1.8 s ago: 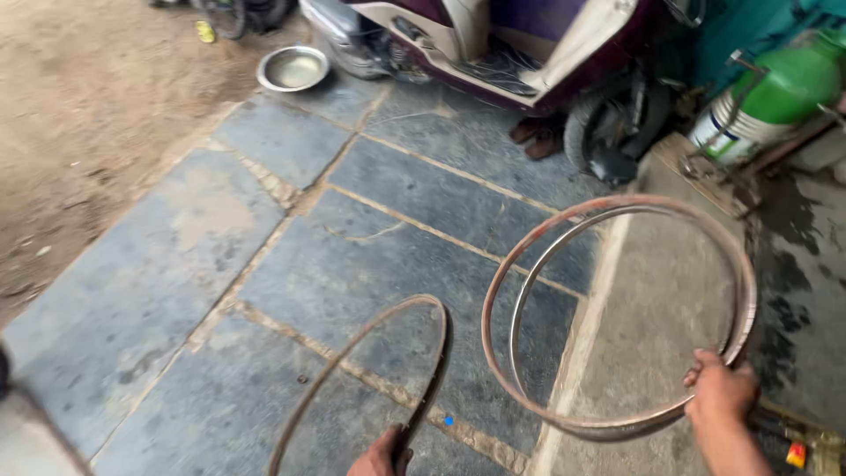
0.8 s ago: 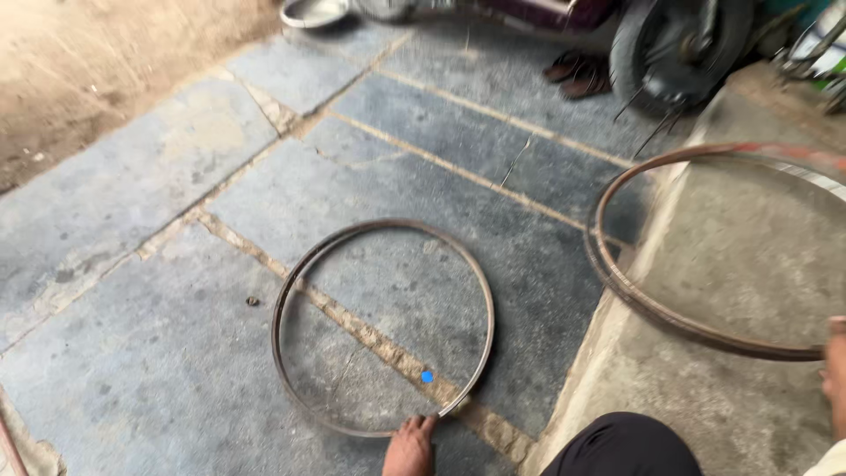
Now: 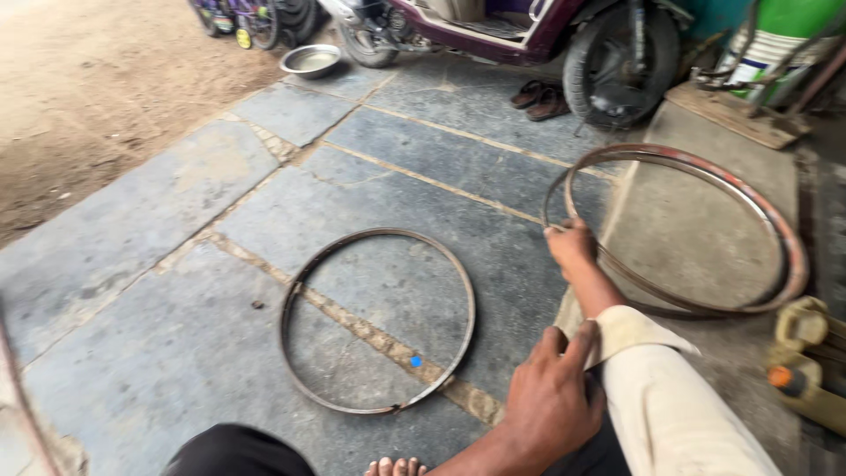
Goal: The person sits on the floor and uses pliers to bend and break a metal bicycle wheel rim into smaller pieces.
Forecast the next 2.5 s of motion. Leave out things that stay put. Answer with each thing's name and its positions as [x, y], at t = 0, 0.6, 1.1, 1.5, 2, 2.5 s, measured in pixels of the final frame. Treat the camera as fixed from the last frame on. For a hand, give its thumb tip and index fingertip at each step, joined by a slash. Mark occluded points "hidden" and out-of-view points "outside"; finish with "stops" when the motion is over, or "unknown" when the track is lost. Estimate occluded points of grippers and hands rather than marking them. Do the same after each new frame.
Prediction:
pair of rusty bicycle rims: [677, 231] [641, 215] [671, 224] [700, 214] stops
left hand: [598, 383]/[587, 322] [572, 433]/[592, 400] [422, 472]/[424, 457] [431, 444]/[435, 435] [401, 251]/[398, 254] [384, 273]/[382, 273]
right hand: [547, 230]/[561, 228] [569, 210]/[575, 211] [545, 251]/[547, 241] [680, 197]/[690, 192] [476, 373]/[471, 342] [673, 349]/[682, 318]

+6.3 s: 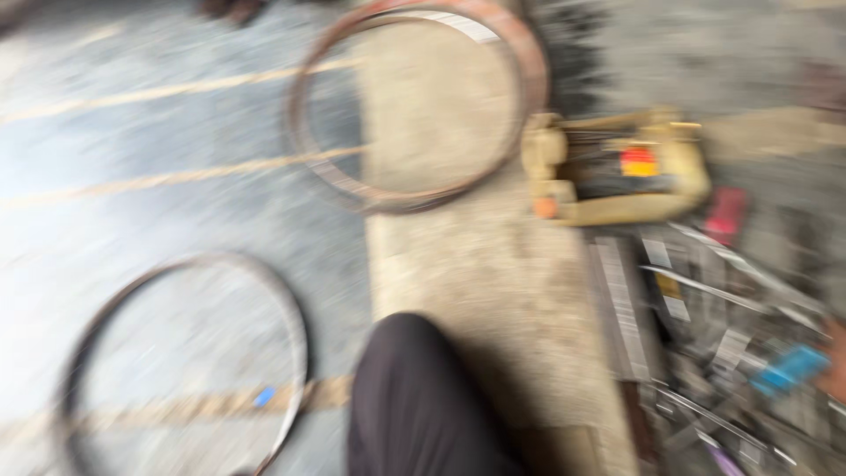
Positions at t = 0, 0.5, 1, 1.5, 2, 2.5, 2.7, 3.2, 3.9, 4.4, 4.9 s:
cracked rusty bicycle rim: [182, 377] [182, 377] [181, 410] [157, 394] [141, 407] [144, 417] [146, 416] [143, 423] [141, 424] outside [153, 406]
left hand: [270, 465]/[264, 448] outside outside outside outside outside outside outside outside outside outside

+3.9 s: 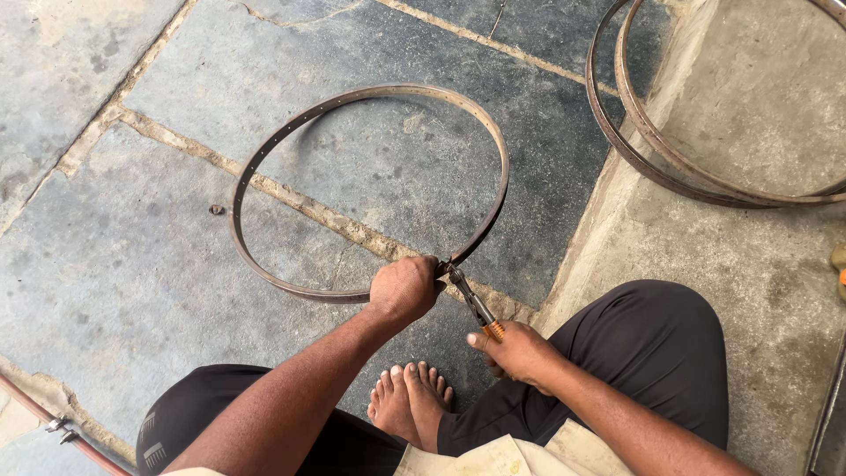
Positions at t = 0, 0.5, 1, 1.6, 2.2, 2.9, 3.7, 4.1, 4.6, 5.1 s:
cracked rusty bicycle rim: [370, 193] [311, 206] [390, 187] [349, 204] [349, 204] [350, 211] [477, 331] [552, 249] [431, 228] [415, 237]
orange-handled locking pliers: [477, 307] [475, 304] [483, 320] [472, 307] [469, 308] [480, 308] [829, 393] outside outside [596, 217]
left hand: [444, 284]/[430, 278] [423, 286]/[420, 285] [436, 284]/[427, 281] [428, 284]/[417, 281] [439, 285]/[418, 290] [435, 295]/[425, 289] outside/[608, 474] outside/[618, 473] [508, 324]/[448, 313] [400, 224]/[349, 221]
right hand: [469, 338]/[491, 352] [480, 329]/[494, 330] [475, 352]/[496, 369] [476, 333]/[495, 330] [479, 343]/[479, 326] [474, 332]/[500, 335] outside unknown

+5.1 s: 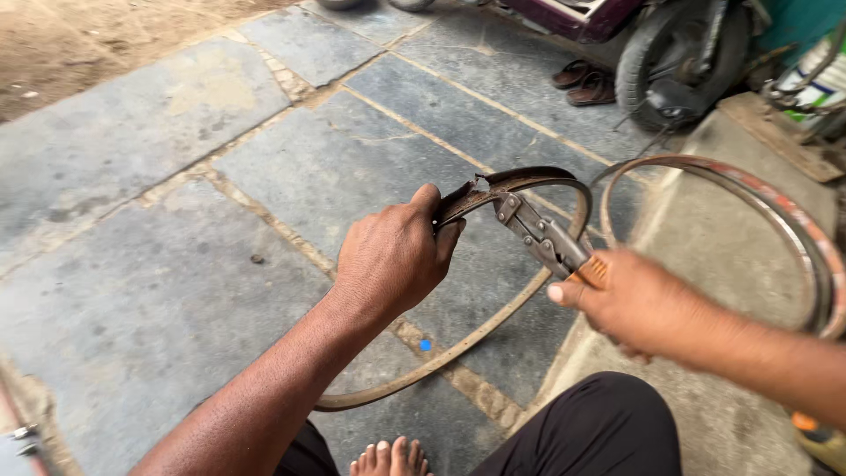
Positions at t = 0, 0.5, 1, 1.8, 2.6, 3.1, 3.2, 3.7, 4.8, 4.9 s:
cracked rusty bicycle rim: [443, 288] [471, 286] [487, 294] [540, 393] [510, 330] [514, 312] [518, 319] [517, 309] [510, 318] [511, 314]
orange-handled locking pliers: [558, 249] [508, 255] [527, 292] [723, 447] [651, 399] [666, 394] [668, 399] [669, 396] [638, 383] [639, 382]
left hand: [456, 223]/[429, 222] [477, 230]/[437, 225] [499, 260]/[451, 261] [627, 451]/[606, 428] [573, 417]/[556, 418] [595, 421]/[582, 414] [599, 419]/[586, 412] [600, 403]/[601, 390] [582, 394]/[580, 391] [584, 395]/[580, 395]
right hand: [547, 293]/[583, 306] [483, 284]/[487, 294] [512, 329]/[509, 311] outside [710, 446]/[639, 379] [741, 438]/[666, 379] [739, 432]/[659, 373] [723, 428]/[650, 376] [697, 408]/[620, 358] [696, 408]/[618, 358]

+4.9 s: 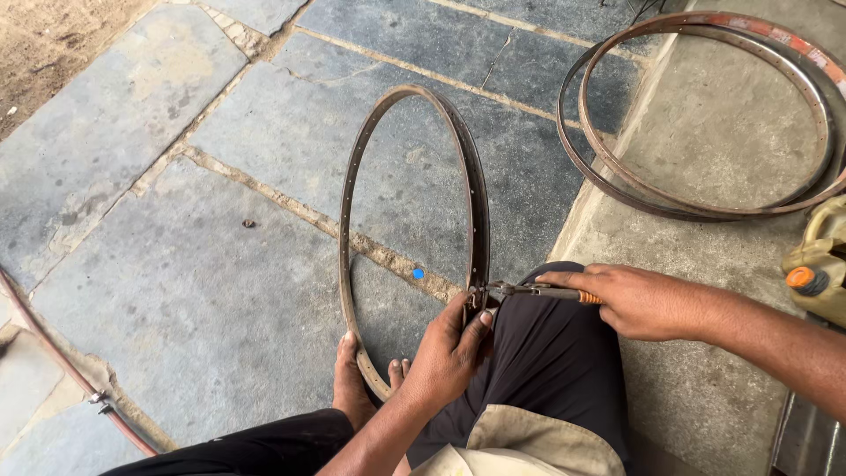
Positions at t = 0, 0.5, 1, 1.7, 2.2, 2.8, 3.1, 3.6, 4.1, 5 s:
cracked rusty bicycle rim: [414, 249] [416, 250] [417, 241] [428, 240] [439, 233] [380, 196] [389, 199] [363, 170] [337, 168] [341, 180]
orange-handled locking pliers: [554, 292] [553, 298] [534, 300] [570, 283] [651, 271] [653, 309] [608, 251] [521, 208] [442, 244] [429, 262]
left hand: [487, 315]/[489, 315] [490, 323]/[497, 323] [476, 323]/[489, 320] [516, 309]/[510, 321] [540, 294]/[534, 304] [444, 173]/[447, 194] [413, 63]/[413, 79] [384, 264]/[368, 244] [365, 261]/[368, 259] [346, 219]/[350, 209]
right hand: [607, 309]/[535, 273] [596, 311]/[531, 275] [569, 315]/[515, 282] [601, 293]/[621, 292] [661, 315]/[676, 313] [650, 335]/[665, 337] [608, 285]/[623, 275] [518, 239]/[525, 221] [436, 257]/[441, 267] [437, 282]/[436, 267]

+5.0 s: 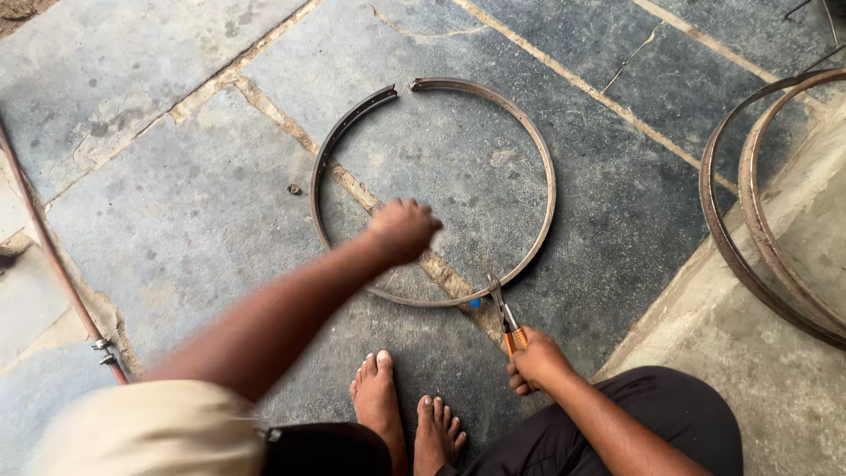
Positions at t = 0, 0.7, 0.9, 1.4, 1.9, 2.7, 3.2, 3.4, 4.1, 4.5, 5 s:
cracked rusty bicycle rim: [434, 192] [424, 179] [412, 161] [407, 126] [406, 144] [396, 159] [394, 157] [395, 157] [391, 164] [390, 166] [371, 180]
orange-handled locking pliers: [508, 319] [485, 341] [471, 331] [480, 274] [479, 286] [461, 306] [456, 300] [458, 301] [463, 309] stops
left hand: [426, 245]/[433, 230] [428, 292]/[430, 289] [425, 272]/[420, 273] [415, 204]/[415, 199] [408, 236]/[409, 228] [434, 262]/[418, 258] [430, 258]/[416, 255] [430, 259]/[417, 256] [425, 275]/[417, 267] [422, 279]/[418, 272] [421, 283]/[417, 278]
right hand: [514, 351]/[512, 326] [491, 376]/[489, 344] [483, 366]/[479, 336] [479, 324]/[488, 278] [478, 332]/[487, 280] [463, 350]/[467, 300] [461, 346]/[467, 296] [464, 346]/[469, 294] [445, 331]/[467, 337] [447, 333]/[465, 346] [451, 332]/[467, 347]

